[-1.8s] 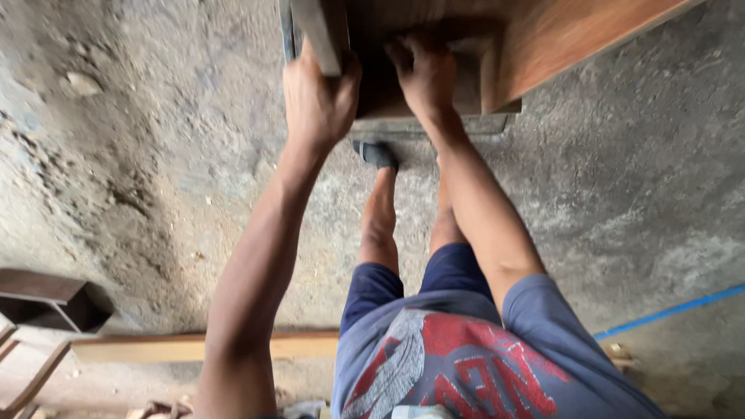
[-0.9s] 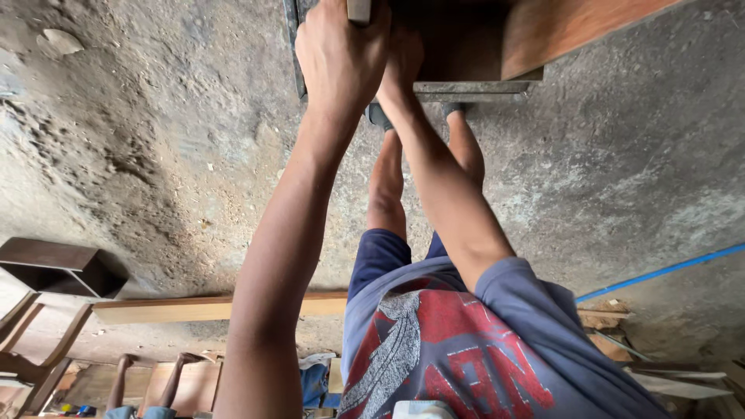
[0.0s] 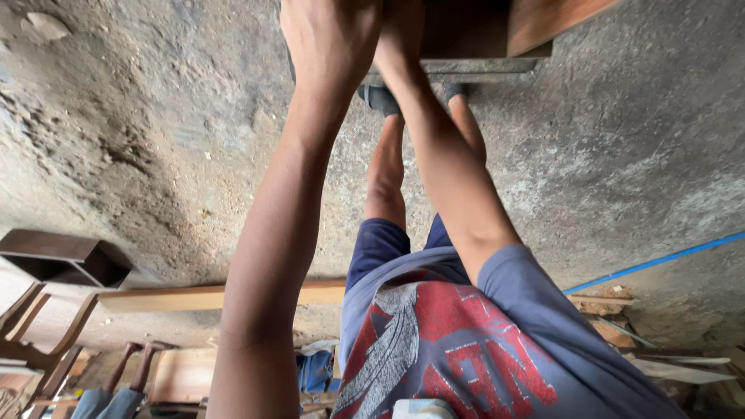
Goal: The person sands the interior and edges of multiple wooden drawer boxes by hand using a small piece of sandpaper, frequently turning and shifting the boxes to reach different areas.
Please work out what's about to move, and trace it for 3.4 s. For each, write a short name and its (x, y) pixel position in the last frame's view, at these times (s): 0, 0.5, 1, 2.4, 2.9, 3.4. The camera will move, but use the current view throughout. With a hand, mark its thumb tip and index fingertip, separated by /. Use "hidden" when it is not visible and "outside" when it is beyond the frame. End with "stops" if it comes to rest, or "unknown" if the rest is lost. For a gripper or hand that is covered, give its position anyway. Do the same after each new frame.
reddish-brown wooden drawer box: (463, 13) (467, 15) (466, 17) hidden hidden (444, 16)
right hand: (362, 18)/(373, 32) (365, 15)/(376, 21) (366, 1)/(373, 10) (359, 6)/(370, 16) (353, 30)/(360, 39) (399, 60)/(394, 69)

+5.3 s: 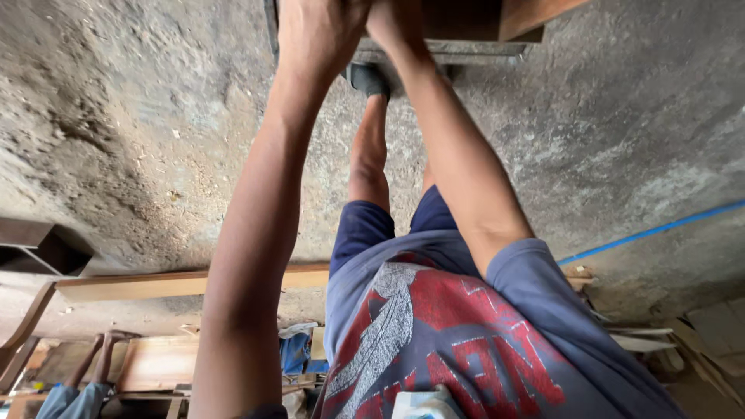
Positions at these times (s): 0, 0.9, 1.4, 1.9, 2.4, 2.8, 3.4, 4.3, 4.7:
reddish-brown wooden drawer box: (460, 15) outside (413, 7) (413, 7) (413, 7) (413, 7) (353, 33) (365, 6) outside
small folded reddish sandpaper: hidden (377, 107) (414, 137) (394, 126) (382, 118) (395, 97) (377, 97) (350, 98) (358, 52)
left hand: outside outside (405, 153)/(403, 115) (386, 136)/(385, 101) (375, 106)/(388, 96) (397, 96)/(393, 104) (397, 16)/(398, 15) (354, 82)/(350, 86) (344, 38)/(347, 51)
right hand: outside/(365, 3) (373, 112)/(376, 113) (402, 153)/(414, 108) (391, 146)/(387, 114) (393, 120)/(387, 100) (405, 91)/(416, 97) (452, 1)/outside outside outside

